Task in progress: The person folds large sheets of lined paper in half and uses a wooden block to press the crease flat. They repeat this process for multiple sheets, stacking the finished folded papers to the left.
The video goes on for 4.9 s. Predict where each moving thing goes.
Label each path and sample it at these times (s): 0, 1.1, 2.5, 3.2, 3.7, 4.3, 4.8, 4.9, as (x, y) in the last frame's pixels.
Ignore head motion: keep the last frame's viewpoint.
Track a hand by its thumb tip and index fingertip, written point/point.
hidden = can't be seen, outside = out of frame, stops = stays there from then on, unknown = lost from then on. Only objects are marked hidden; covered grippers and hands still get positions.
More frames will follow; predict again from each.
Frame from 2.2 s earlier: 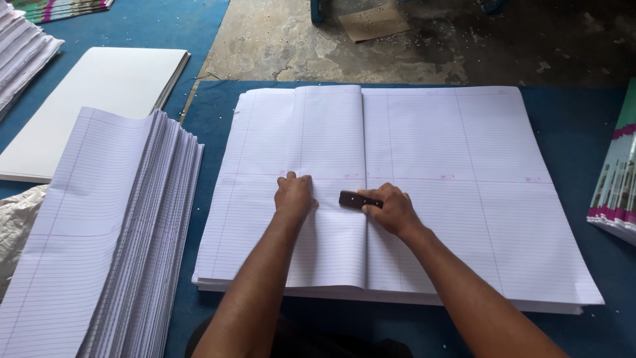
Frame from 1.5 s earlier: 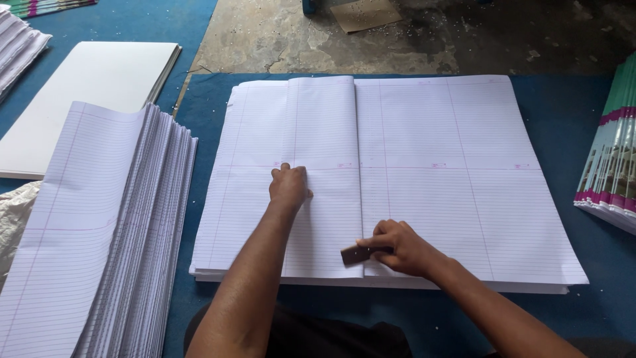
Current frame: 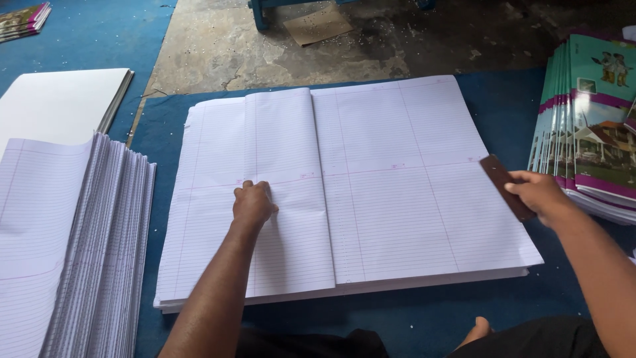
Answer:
dark wooden block: (506, 187) hidden (533, 225) stops
bundle of lined paper sheets: (286, 181) (288, 181) (285, 177) (339, 169) (325, 179) (291, 180) (142, 187) (111, 200)
left hand: (278, 210)/(267, 189) (316, 207)/(294, 195) (305, 177)/(298, 164) (310, 155)/(304, 139) (301, 208)/(288, 205) (259, 200)/(253, 182) (104, 220)/(98, 198) (68, 235)/(60, 213)
right hand: (507, 185)/(505, 177) (508, 193)/(514, 184) (361, 220)/(365, 218) (376, 195)/(369, 204) (355, 218)/(363, 210) (307, 221)/(321, 196) (159, 255)/(183, 219) (122, 275)/(148, 233)

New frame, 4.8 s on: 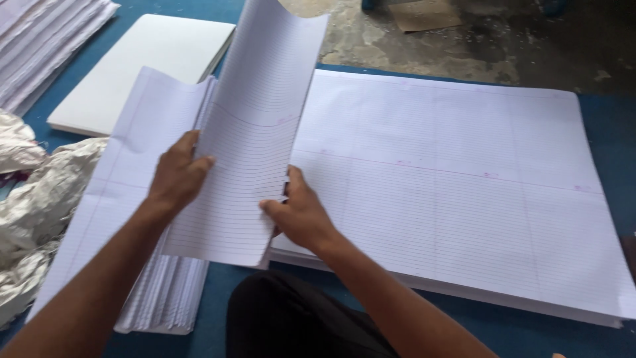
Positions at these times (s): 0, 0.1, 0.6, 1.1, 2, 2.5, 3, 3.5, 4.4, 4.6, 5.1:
bundle of lined paper sheets: (248, 134) (220, 141) (129, 184) (140, 196) (129, 192) (131, 188) (131, 188) (131, 188) hidden hidden hidden
left hand: (210, 158)/(205, 137) (179, 165)/(172, 144) (91, 215)/(84, 193) (104, 228)/(92, 209) (176, 180)/(178, 154) (319, 178)/(330, 168) (415, 221)/(413, 209) (473, 219)/(488, 212) (519, 223)/(522, 216) stops
right hand: (261, 200)/(279, 172) (228, 210)/(249, 178) (130, 261)/(155, 224) (136, 274)/(173, 227) (219, 200)/(236, 183) (369, 219)/(374, 201) (446, 234)/(449, 214) (544, 241)/(554, 227) (604, 257)/(610, 256) (604, 253)/(611, 252) (604, 267)/(608, 278)

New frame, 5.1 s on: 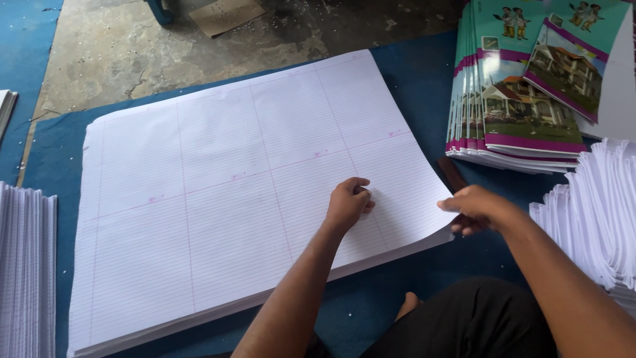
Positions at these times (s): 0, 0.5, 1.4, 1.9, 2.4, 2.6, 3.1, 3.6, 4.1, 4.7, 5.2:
bundle of lined paper sheets: (266, 177) (267, 171) (268, 164) (271, 160) stops
left hand: (365, 194)/(366, 184) (371, 161)/(370, 164) (337, 126)/(353, 135) (332, 119)/(352, 127) (349, 113)/(353, 123) (366, 113)/(357, 124) (371, 120)/(357, 122) (377, 127)/(366, 118) (373, 120)/(381, 130) (375, 125)/(376, 126) (374, 126)/(375, 127)
right hand: (441, 204)/(449, 210) (429, 211)/(445, 227) (419, 242)/(433, 242) (429, 236)/(443, 236) stops

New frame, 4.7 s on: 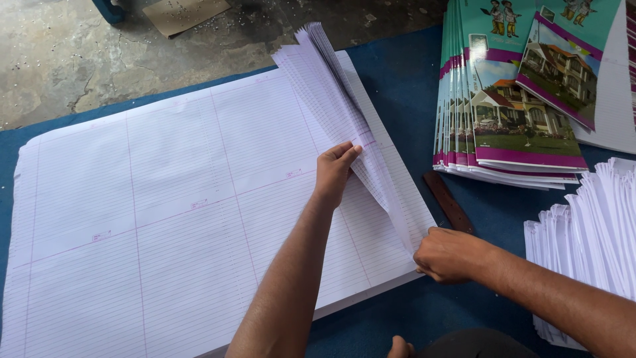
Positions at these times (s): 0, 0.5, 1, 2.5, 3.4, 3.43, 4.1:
bundle of lined paper sheets: (236, 196) (235, 195) (235, 195) (235, 196) (237, 195) (237, 195) (268, 200)
left hand: (358, 146)/(359, 144) (357, 147)/(358, 146) (359, 154)/(361, 143) (357, 145)/(363, 145) (364, 147)/(365, 149) (366, 147)/(366, 152) (249, 194)/(252, 197)
right hand: (417, 271)/(436, 272) (418, 271)/(436, 271) (417, 270)/(434, 271) (384, 169)/(391, 169) (400, 168)/(406, 174) (395, 168)/(402, 174) (277, 223)/(288, 208)

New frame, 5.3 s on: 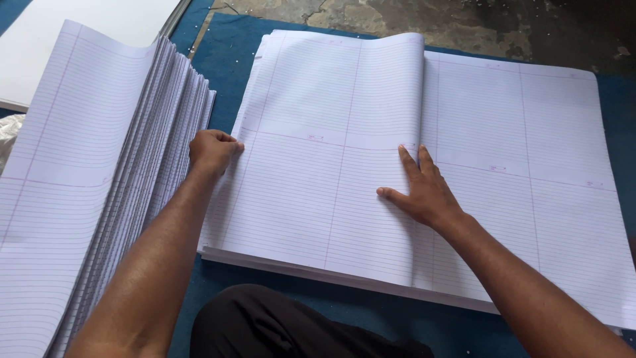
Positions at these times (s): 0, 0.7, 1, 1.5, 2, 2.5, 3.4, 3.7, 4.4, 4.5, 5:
dark wooden block: hidden hidden hidden hidden hidden hidden outside outside (451, 216) (451, 216) (453, 161)
left hand: (241, 147)/(237, 148) (241, 148)/(236, 146) (239, 148)/(235, 145) (323, 156)/(322, 150) (361, 193)/(359, 147) stops
right hand: (378, 193)/(403, 149) (396, 153)/(416, 132) (389, 164)/(415, 135) (384, 171)/(413, 140) (405, 164)/(426, 143) (560, 204)/(568, 187) (619, 266)/outside (616, 224)/(621, 210) (412, 210)/(380, 197) (415, 214)/(384, 201) (419, 168)/(403, 151)

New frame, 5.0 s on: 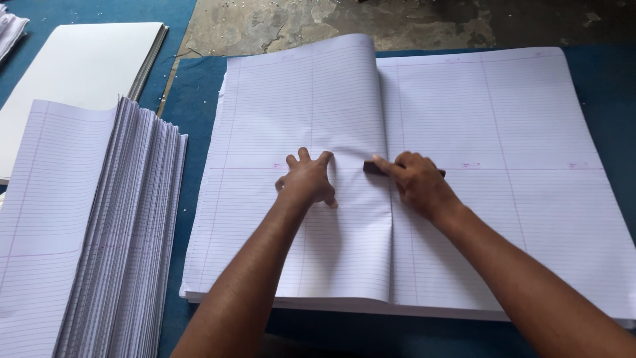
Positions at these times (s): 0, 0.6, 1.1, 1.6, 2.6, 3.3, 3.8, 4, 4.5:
dark wooden block: (399, 170) (396, 93) (394, 65) (393, 111) (404, 233) (407, 291) (500, 193) (552, 192) (574, 215)
left hand: (336, 207)/(331, 158) (334, 206)/(332, 158) (332, 205)/(333, 157) (332, 207)/(331, 159) (329, 212)/(319, 191) stops
right hand: (393, 173)/(373, 159) (390, 96)/(378, 77) (392, 71)/(391, 46) (391, 117)/(376, 98) (398, 241)/(374, 221) (415, 291)/(382, 284) (493, 201)/(494, 173) (540, 192)/(553, 169) (501, 191)/(518, 166)

